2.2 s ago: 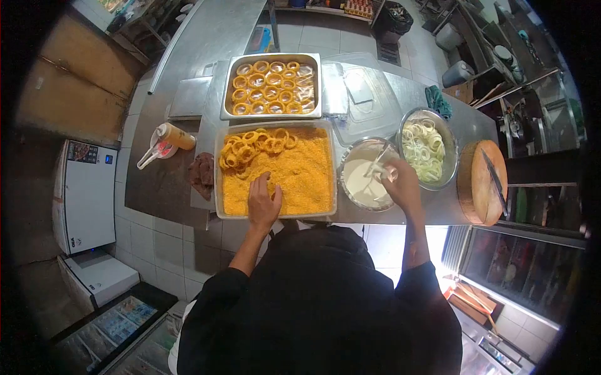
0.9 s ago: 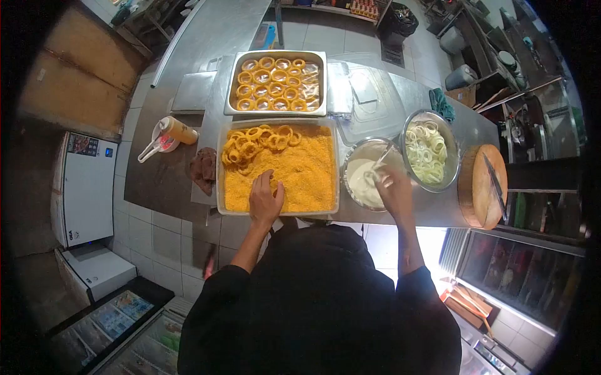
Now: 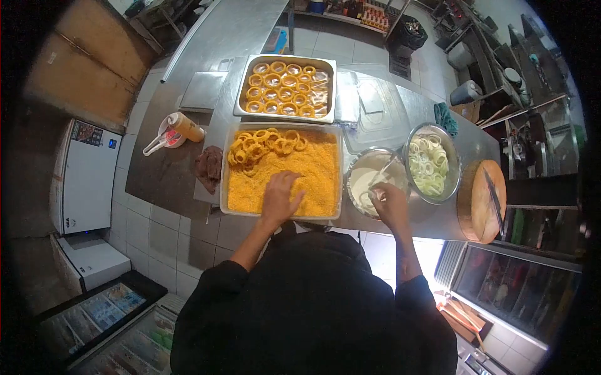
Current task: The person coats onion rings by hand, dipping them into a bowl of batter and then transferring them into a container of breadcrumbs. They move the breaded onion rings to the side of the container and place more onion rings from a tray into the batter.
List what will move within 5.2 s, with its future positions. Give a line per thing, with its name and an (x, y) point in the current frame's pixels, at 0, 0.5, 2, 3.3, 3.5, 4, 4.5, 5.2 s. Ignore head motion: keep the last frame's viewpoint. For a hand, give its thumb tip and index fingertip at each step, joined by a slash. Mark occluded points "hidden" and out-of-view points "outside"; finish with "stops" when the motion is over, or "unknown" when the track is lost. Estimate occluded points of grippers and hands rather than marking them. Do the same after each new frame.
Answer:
large onion ring: (377, 194) (377, 196) (378, 197) (374, 198) (373, 199) (369, 186) (305, 187) (305, 187)
left hand: (298, 186)/(294, 172) (306, 176)/(306, 165) (294, 177)/(303, 171) (274, 223)/(278, 225) (248, 230)/(249, 231) (221, 213)/(209, 209) (273, 201)/(238, 184) (306, 197)/(293, 170)
right hand: (371, 193)/(374, 186) (372, 196)/(376, 186) (371, 197)/(375, 186) (375, 195)/(375, 184) (372, 198)/(372, 187) (370, 189)/(371, 176) (341, 189)/(340, 180) (375, 189)/(377, 181)

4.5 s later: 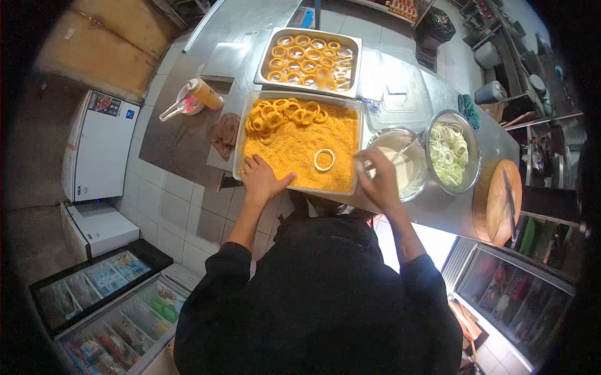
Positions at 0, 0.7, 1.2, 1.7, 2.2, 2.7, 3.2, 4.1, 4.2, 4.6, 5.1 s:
large onion ring: (324, 159) (324, 159) (324, 159) (324, 159) (324, 159) (324, 159) (324, 159) (324, 159) (324, 159) (317, 148) (313, 158)
left hand: (288, 172)/(253, 152) (321, 170)/(311, 141) (313, 176)/(303, 150) (338, 151)/(337, 135) (347, 167)/(347, 138) (326, 164)/(331, 155) (327, 168)/(317, 141) (319, 186)/(302, 144) (311, 181)/(296, 145) (325, 161)/(311, 137) (307, 164)/(300, 149)
right hand: (358, 163)/(358, 154) (393, 169)/(395, 161) stops

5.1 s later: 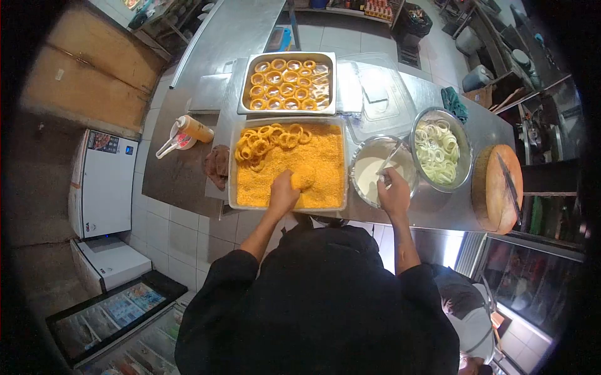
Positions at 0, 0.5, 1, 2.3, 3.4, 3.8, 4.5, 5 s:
large onion ring: (301, 179) (301, 176) (301, 173) (287, 159) (285, 139) stops
small onion ring: hidden hidden hidden hidden (380, 186) (384, 166) (379, 185) (380, 182)
left hand: (299, 185)/(290, 171) (316, 192)/(305, 160) (308, 183)/(287, 153) (293, 151)/(292, 160) (295, 180)/(285, 175) (294, 178)/(284, 174) (291, 176)/(285, 168) (283, 175)/(275, 163)
right hand: (380, 178)/(382, 172) (381, 177)/(383, 172) (381, 178)/(383, 172) (381, 177)/(382, 171) (378, 190)/(376, 178) (391, 167)/(395, 152) (377, 185)/(378, 173) (374, 183)/(376, 173)

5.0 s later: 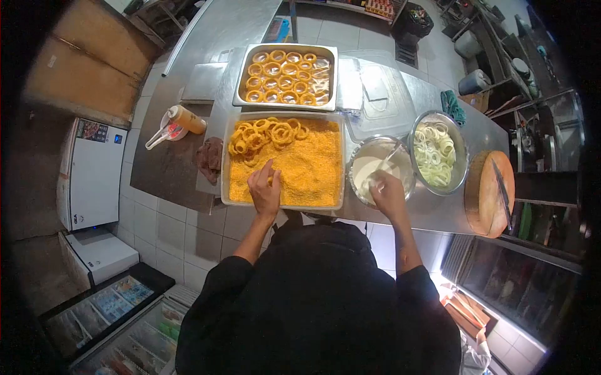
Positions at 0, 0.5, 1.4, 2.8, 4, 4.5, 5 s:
small onion ring: (377, 183) (371, 188) (315, 174) stops
left hand: (278, 172)/(271, 158) (278, 168)/(273, 162) (278, 171)/(270, 163) (307, 202)/(285, 172) (321, 179)/(317, 155) (295, 183)/(285, 163) (320, 174)/(309, 154)
right hand: (371, 183)/(374, 173) (370, 182)/(371, 171) (332, 184)/(331, 171) (373, 177)/(375, 170) stops

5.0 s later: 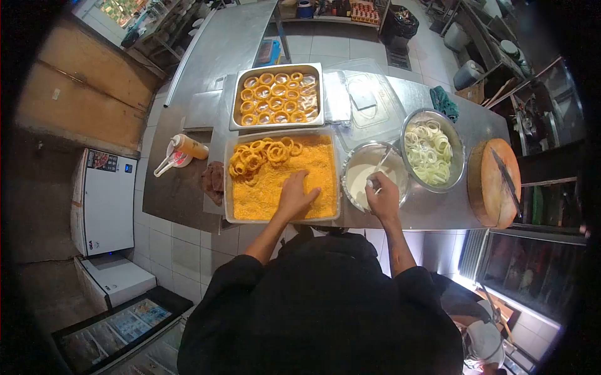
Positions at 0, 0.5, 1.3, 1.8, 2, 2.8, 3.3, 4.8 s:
left hand: (316, 186)/(304, 169) (311, 186)/(297, 173) (295, 187)/(290, 175) (319, 196)/(307, 173) (320, 196)/(312, 175) (290, 190)/(289, 172) (287, 195)/(283, 181) (304, 226)/(307, 227)

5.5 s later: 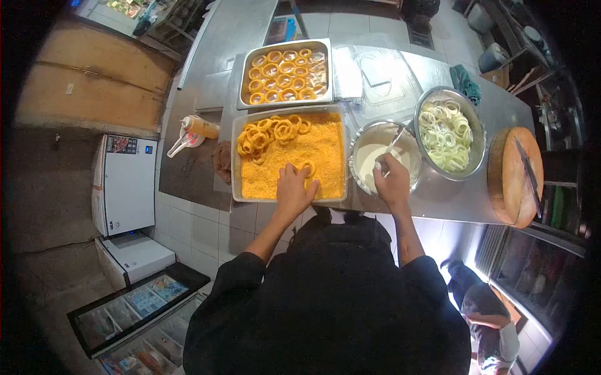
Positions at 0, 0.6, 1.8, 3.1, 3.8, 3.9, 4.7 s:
small onion ring: (307, 169) (289, 154) (284, 129) hidden hidden hidden hidden
left hand: (315, 179)/(307, 167) (291, 146)/(294, 154) (294, 171)/(284, 161) (294, 170)/(285, 164) stops
right hand: (376, 165)/(379, 158) (378, 164)/(380, 158) (386, 179)/(387, 167) (379, 174)/(383, 163) (370, 177)/(371, 168) stops

